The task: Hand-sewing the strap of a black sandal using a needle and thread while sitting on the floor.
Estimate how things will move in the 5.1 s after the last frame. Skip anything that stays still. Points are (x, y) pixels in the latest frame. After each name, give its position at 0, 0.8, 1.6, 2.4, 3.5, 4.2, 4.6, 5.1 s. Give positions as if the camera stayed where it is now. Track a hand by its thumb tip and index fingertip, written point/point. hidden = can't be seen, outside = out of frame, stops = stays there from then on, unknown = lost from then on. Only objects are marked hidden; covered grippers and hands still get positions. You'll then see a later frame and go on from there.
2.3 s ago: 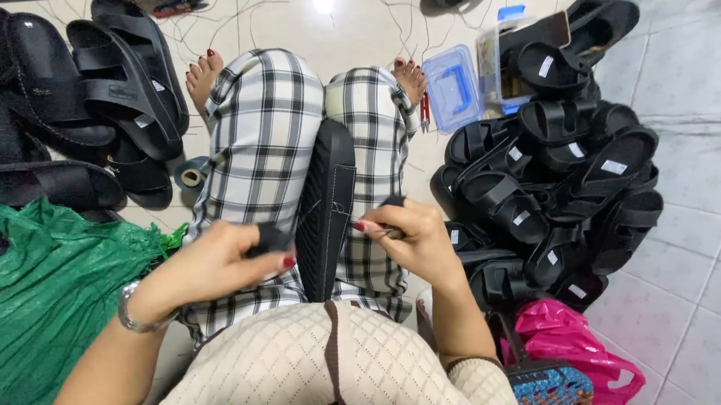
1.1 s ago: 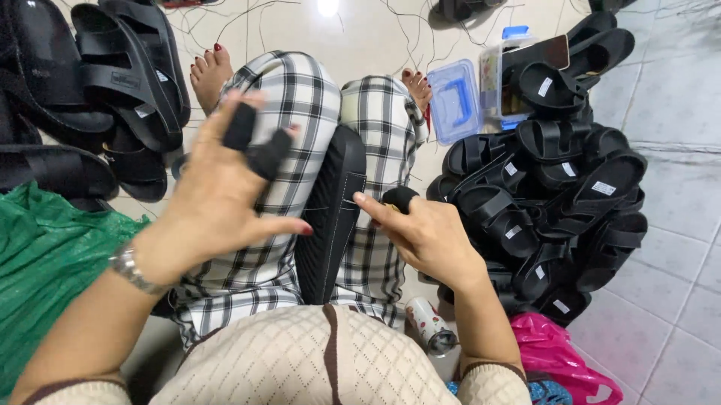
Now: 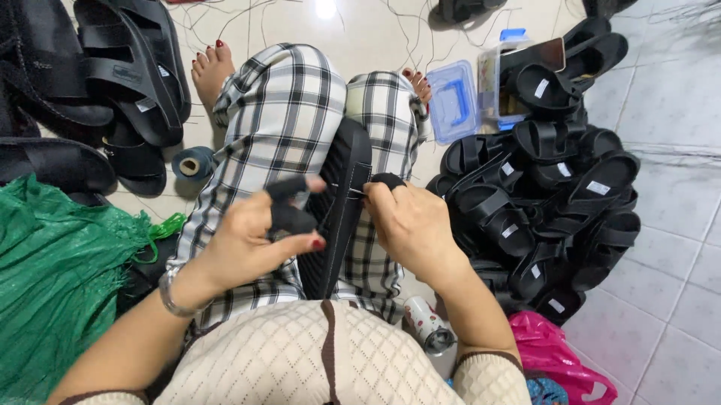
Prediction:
wooden-handled sewing awl: (370, 194) (365, 195) (404, 226) (431, 210) hidden (386, 196) (374, 196) (365, 189)
sewing thread: (336, 187) (333, 190) (351, 192) (354, 195) (349, 194) (348, 192) (348, 192) (333, 184)
left hand: (315, 239)/(316, 240) (324, 219)/(326, 200) (326, 236)/(324, 190) (276, 182)/(245, 137) (153, 179)/(164, 173) (332, 231)/(351, 138) (337, 233)/(347, 136) (319, 206)/(328, 192)
right hand: (369, 196)/(372, 193) (372, 203)/(358, 190) (373, 237)/(378, 241) (414, 220)/(410, 177) (428, 181)/(424, 157) (389, 208)/(361, 183) (375, 205)/(351, 179) (367, 197)/(366, 188)

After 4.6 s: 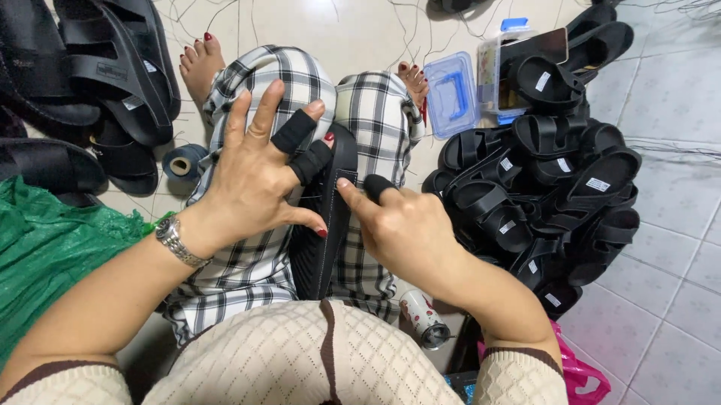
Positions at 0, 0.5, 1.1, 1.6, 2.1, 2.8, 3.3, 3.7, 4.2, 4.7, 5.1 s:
wooden-handled sewing awl: (366, 200) (356, 194) (358, 194) (348, 200) (406, 234) (390, 216) (383, 227) (421, 226) (403, 227) (400, 174) (394, 182)
sewing thread: (337, 196) (321, 190) (323, 191) (318, 196) (317, 199) (346, 215) (355, 197) (354, 197) (350, 205) (345, 181) (348, 184)
left hand: (329, 238)/(336, 138) (308, 213)/(317, 199) (287, 212)/(270, 184) (304, 218)/(312, 204) (296, 220)/(288, 171) (342, 232)/(325, 171) (328, 217)/(326, 186) (254, 200)/(243, 214) (296, 248)/(294, 242) (313, 235)/(270, 257) (161, 164)/(168, 179)
right hand: (368, 209)/(342, 182) (358, 201)/(358, 192) (368, 205)/(357, 188) (368, 209)/(354, 199) (431, 252)/(396, 218) (358, 222)/(356, 221) (398, 221)/(385, 196) (430, 201)/(423, 195) (369, 219)/(366, 214) (369, 153)/(367, 163) (425, 185)/(408, 161)

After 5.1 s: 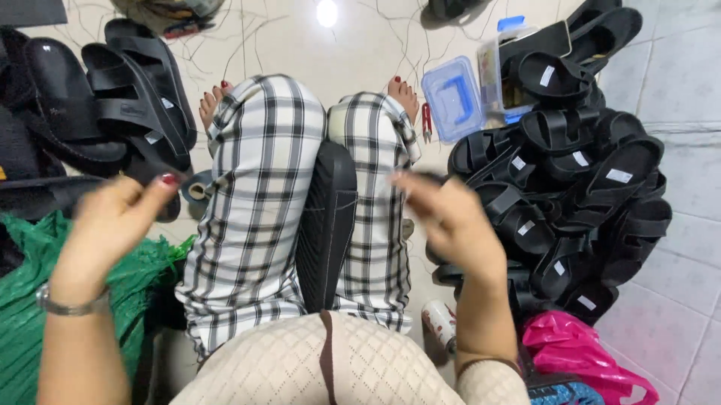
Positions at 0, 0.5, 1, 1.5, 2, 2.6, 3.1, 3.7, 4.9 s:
wooden-handled sewing awl: (385, 193) (379, 204) (357, 202) (354, 201) (353, 201) (356, 201) (355, 205) hidden hidden
sewing thread: (345, 197) (338, 205) (338, 205) (320, 209) (320, 210) (314, 210) (320, 212) (356, 208) (344, 196)
left hand: (171, 191)/(179, 204) (322, 242)/(328, 153) (331, 243)/(329, 151) (292, 233)/(306, 216) (319, 233)/(318, 209) (289, 225)/(286, 213) (291, 245)/(313, 232) (343, 243)/(316, 191) (237, 204)/(209, 218)
right hand: (418, 193)/(396, 172) (383, 215)/(353, 197) (372, 215)/(342, 192) (364, 210)/(356, 205) (372, 213)/(350, 205) (369, 211)/(350, 201) (359, 208)/(359, 199) (421, 246)/(373, 216) (424, 201)/(419, 174)

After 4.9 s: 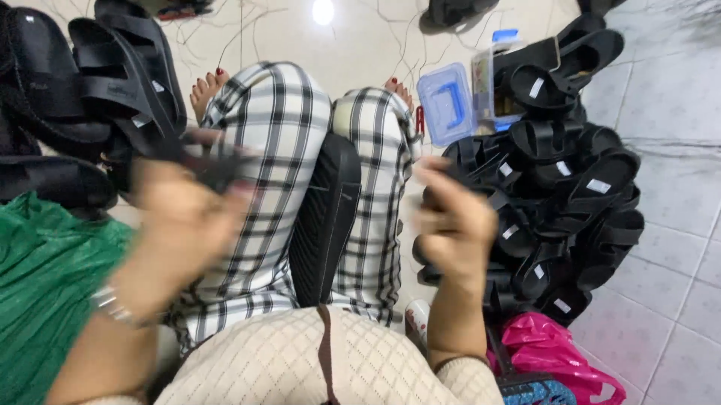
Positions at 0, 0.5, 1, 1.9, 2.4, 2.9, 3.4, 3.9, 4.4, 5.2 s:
wooden-handled sewing awl: hidden (414, 186) (398, 188) (371, 193) (359, 180) (381, 187) (402, 194) (522, 177) (424, 187) (381, 187)
sewing thread: (347, 189) (351, 184) (346, 185) (335, 187) (327, 189) (338, 193) (351, 186) (350, 189) (351, 188) (321, 179)
left hand: (239, 192)/(208, 205) (318, 215)/(270, 215) (169, 184)/(172, 182) (331, 229)/(331, 144) (305, 223)/(308, 214) (336, 230)/(320, 199) (317, 221)/(307, 176) (148, 148)/(121, 134) (309, 227)/(293, 214) (199, 136)/(146, 133)
right hand: (426, 196)/(425, 169) (388, 180)/(378, 189) (422, 178)/(416, 151) (387, 208)/(350, 178) (367, 192)/(368, 185) (416, 222)/(377, 191) (393, 193)/(397, 182) (500, 163)/(504, 144) (394, 189)/(391, 198) (390, 197)/(367, 173)

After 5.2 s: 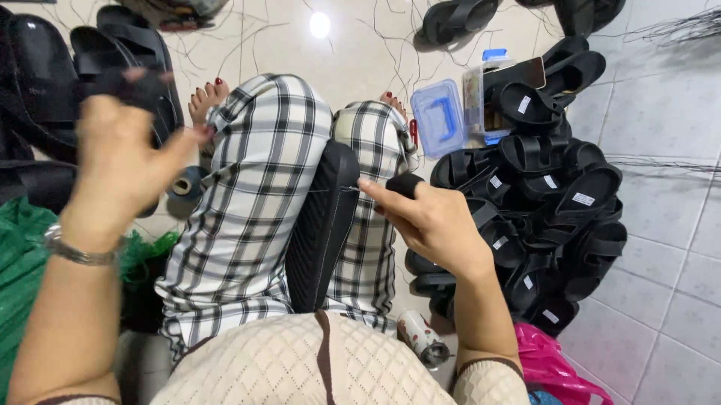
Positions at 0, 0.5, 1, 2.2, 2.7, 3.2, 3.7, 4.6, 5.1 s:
wooden-handled sewing awl: (381, 198) (376, 194) (367, 194) (426, 221) (423, 207) (379, 205) (409, 212) (406, 138) (411, 147)
sewing thread: (321, 189) (345, 191) hidden (322, 196) (353, 195) (326, 191) (346, 191) stops
left hand: (204, 145)/(151, 140) (324, 231)/(305, 179) (329, 235)/(310, 175) (334, 230)/(298, 216) (329, 224)/(318, 178) (309, 212)/(306, 181) (260, 183)/(234, 172) (317, 247)/(278, 264) (270, 260)/(259, 259)
right hand: (389, 208)/(368, 185) (390, 201)/(360, 181) (381, 206)/(350, 181) (407, 233)/(407, 190) (390, 223)/(391, 200) (387, 198)/(372, 176) (399, 208)/(389, 179) (376, 123)/(372, 136) (397, 138)/(403, 134)

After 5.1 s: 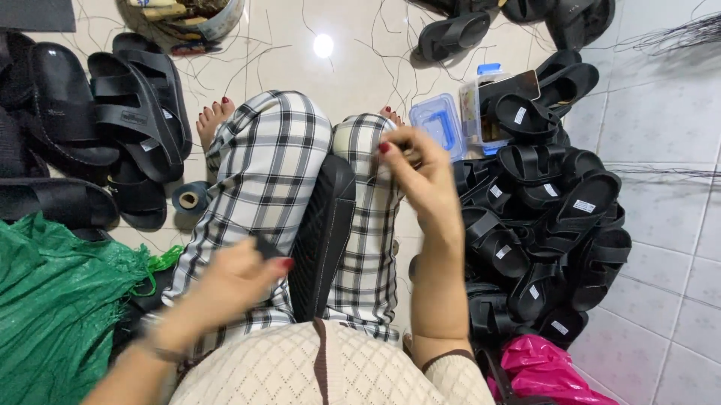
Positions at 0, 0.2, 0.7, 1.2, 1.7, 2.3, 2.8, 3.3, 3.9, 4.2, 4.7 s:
wooden-handled sewing awl: (406, 155) (395, 171) (368, 210) (360, 206) (354, 201) (389, 221) (379, 214) (397, 200) (400, 229) (402, 245) (398, 225)
sewing thread: (342, 200) (344, 201) (343, 202) (322, 203) (334, 201) (348, 206) (323, 198) (318, 200) (344, 194) (352, 202) (345, 206)
left hand: (273, 268)/(262, 267) (164, 200)/(128, 226) (322, 242)/(337, 154) (319, 234)/(284, 209) (327, 228)/(319, 217) (324, 237)/(304, 210) (312, 235)/(306, 214) (299, 221)/(297, 197) (270, 208)/(262, 213) (318, 275)/(329, 260) (314, 239)/(277, 267)
right hand: (391, 147)/(397, 143) (427, 202)/(406, 172) (386, 227)/(355, 198) (361, 212)/(365, 195) (369, 208)/(352, 197) (365, 224)/(364, 222) (401, 186)/(372, 175) (389, 183)/(380, 171) (403, 219)/(417, 197) (369, 232)/(365, 237) (371, 209)/(367, 219)

